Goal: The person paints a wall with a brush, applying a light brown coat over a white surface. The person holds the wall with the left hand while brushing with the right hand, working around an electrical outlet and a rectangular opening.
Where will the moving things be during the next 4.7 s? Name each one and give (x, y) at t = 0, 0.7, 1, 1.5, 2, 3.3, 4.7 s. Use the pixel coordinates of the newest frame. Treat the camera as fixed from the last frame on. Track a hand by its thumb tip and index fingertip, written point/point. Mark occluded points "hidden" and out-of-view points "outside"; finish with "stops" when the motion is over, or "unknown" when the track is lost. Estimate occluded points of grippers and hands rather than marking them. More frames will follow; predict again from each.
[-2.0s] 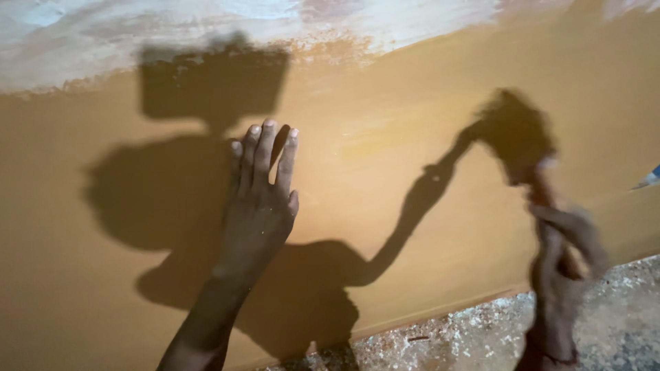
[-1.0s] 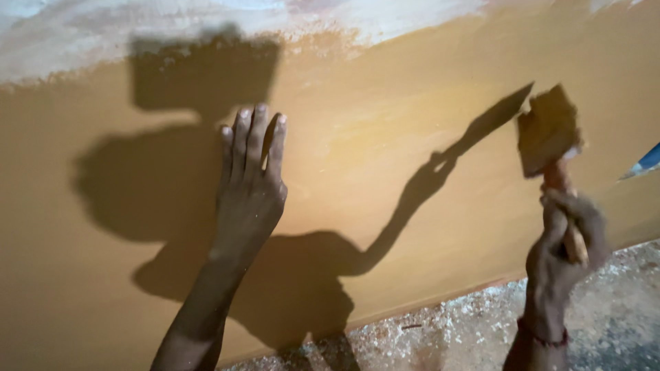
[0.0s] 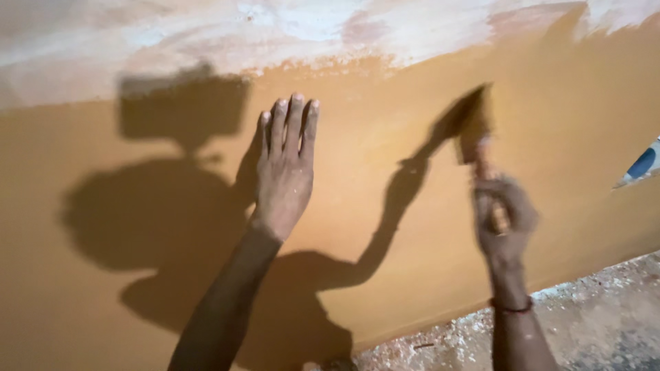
wide paintbrush with wooden handle: (480, 153) (577, 170) (415, 217) (531, 206) (390, 248) (566, 135) (419, 220)
left hand: (295, 153)/(310, 102) (309, 170)/(324, 113) (303, 170)/(325, 107) (302, 177)/(310, 119) (301, 172)/(302, 112) (291, 169)/(285, 102) (336, 162)/(358, 101)
right hand: (481, 192)/(481, 186) (565, 203)/(560, 200) (442, 254)/(434, 252) (532, 235)/(529, 230) (416, 280)/(412, 279) (571, 170)/(563, 168) (447, 260)/(444, 257)

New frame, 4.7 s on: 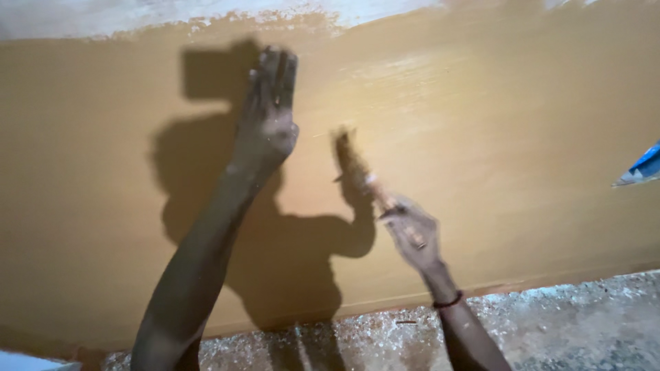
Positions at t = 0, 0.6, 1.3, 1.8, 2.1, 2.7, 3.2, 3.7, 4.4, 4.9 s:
wide paintbrush with wooden handle: (369, 182) (508, 179) (394, 182) (208, 198) (371, 160) (203, 178) (386, 182) (311, 197) (143, 203) (196, 161)
left hand: (279, 114)/(289, 53) (280, 143)/(287, 94) (149, 132)/(125, 70) (124, 121)/(104, 61) (99, 128)/(83, 73) (99, 128)/(62, 71) (129, 141)/(125, 93) (95, 146)/(65, 87) (2, 139)/outside outside
right hand: (390, 222)/(386, 219) (503, 207)/(500, 202) (399, 220)/(395, 214) (234, 233)/(230, 231) (372, 201)/(364, 196) (228, 218)/(224, 209) (380, 218)/(377, 215) (321, 232)/(321, 226) (162, 241)/(158, 242) (200, 200)/(192, 199)

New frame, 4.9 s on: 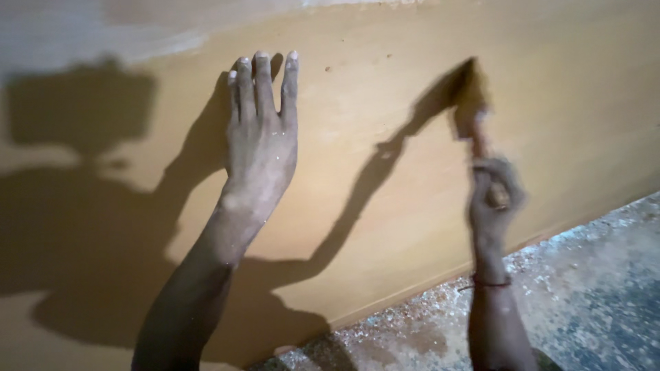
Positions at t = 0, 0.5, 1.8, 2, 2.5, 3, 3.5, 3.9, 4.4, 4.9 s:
wide paintbrush with wooden handle: (474, 126) (408, 167) (500, 155) (418, 193) (586, 105) (453, 137) (360, 166) (389, 164) (245, 219) (458, 174)
left hand: (269, 122)/(285, 54) (273, 150)/(284, 83) (362, 158)/(369, 100) (380, 151)/(387, 93) (366, 155)/(370, 93) (331, 151)/(336, 89) (240, 160)/(244, 104) (155, 168)/(137, 103) (125, 158)/(101, 100) (133, 183)/(126, 122)
right hand: (477, 165)/(473, 165) (430, 204)/(427, 203) (507, 187)/(504, 187) (451, 225)/(448, 225) (583, 143)/(577, 140) (479, 173)/(475, 172) (380, 211)/(376, 213) (407, 209)/(401, 209) (278, 272)/(271, 276) (457, 214)/(453, 214)

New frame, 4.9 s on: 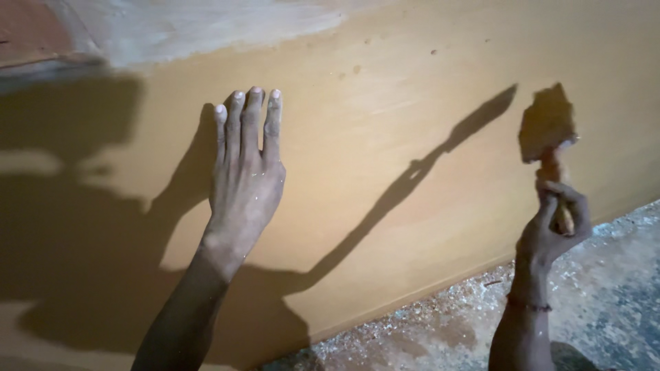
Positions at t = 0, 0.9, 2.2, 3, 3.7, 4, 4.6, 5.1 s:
wide paintbrush with wooden handle: (550, 151) (553, 166) (339, 236) (315, 211) (430, 151) (298, 200) (490, 99) (352, 143)
left hand: (259, 155)/(272, 94) (342, 176)/(332, 117) (264, 197)/(247, 140) (165, 194)/(127, 134) (140, 184)/(115, 126) (152, 181)/(121, 120) (149, 194)/(112, 133) (146, 186)/(115, 125)
right hand: (547, 191)/(545, 190) (550, 203)/(546, 200) (362, 271)/(360, 262) (339, 259)/(336, 266) (435, 191)/(432, 189) (335, 242)/(333, 244) (506, 147)/(491, 146) (394, 182)/(386, 189)

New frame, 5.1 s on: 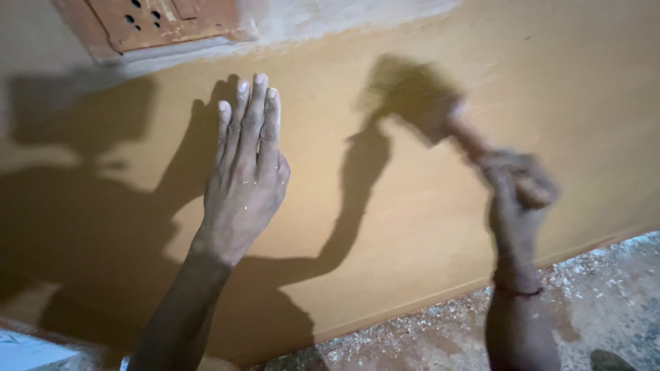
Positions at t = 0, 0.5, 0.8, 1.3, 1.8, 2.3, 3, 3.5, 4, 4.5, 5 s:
wide paintbrush with wooden handle: (452, 122) (566, 74) (469, 104) (595, 65) (520, 96) (503, 131) (310, 194) (471, 156) (300, 214) (442, 183) (396, 203)
left hand: (271, 152)/(269, 92) (291, 152)/(273, 86) (293, 147)/(283, 81) (297, 143)/(291, 78) (302, 143)/(301, 79) (279, 159)/(266, 101) (200, 177)/(181, 121) (216, 184)/(185, 123) (191, 193)/(176, 144) (222, 204)/(197, 150) (254, 204)/(230, 150)
right hand: (494, 160)/(486, 166) (567, 97)/(562, 91) (491, 146)/(492, 138) (635, 91)/(636, 94) (541, 140)/(531, 147) (531, 177)/(535, 174) (337, 239)/(347, 234) (467, 189)/(474, 180) (323, 254)/(325, 249) (447, 214)/(443, 212) (413, 235)/(410, 235)

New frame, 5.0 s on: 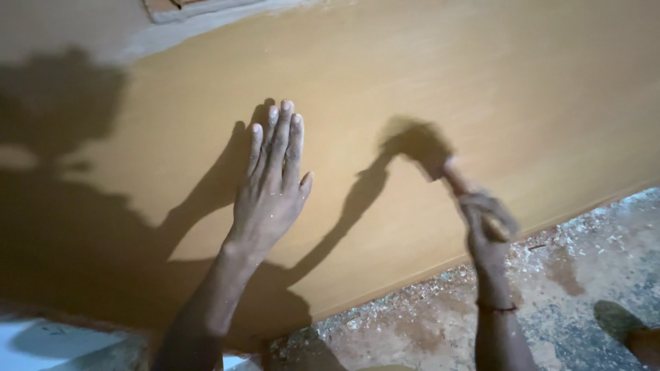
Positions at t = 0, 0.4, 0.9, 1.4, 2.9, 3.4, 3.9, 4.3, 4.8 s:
wide paintbrush with wooden handle: (447, 168) (504, 166) (464, 178) (472, 173) (581, 127) (492, 144) (555, 87) (507, 109) (463, 95)
left hand: (312, 176)/(295, 117) (334, 175)/(319, 115) (347, 173)/(331, 114) (357, 178)/(347, 118) (343, 169)/(328, 109) (345, 165)/(330, 104) (332, 148)/(312, 81) (323, 147)/(289, 77) (289, 146)/(249, 77)
right hand: (467, 200)/(464, 200) (514, 196)/(508, 197) (485, 209)/(480, 208) (488, 204)/(487, 205) (575, 155)/(582, 154) (527, 171)/(532, 171) (563, 119)/(561, 126) (536, 145)/(539, 149) (477, 147)/(482, 148)

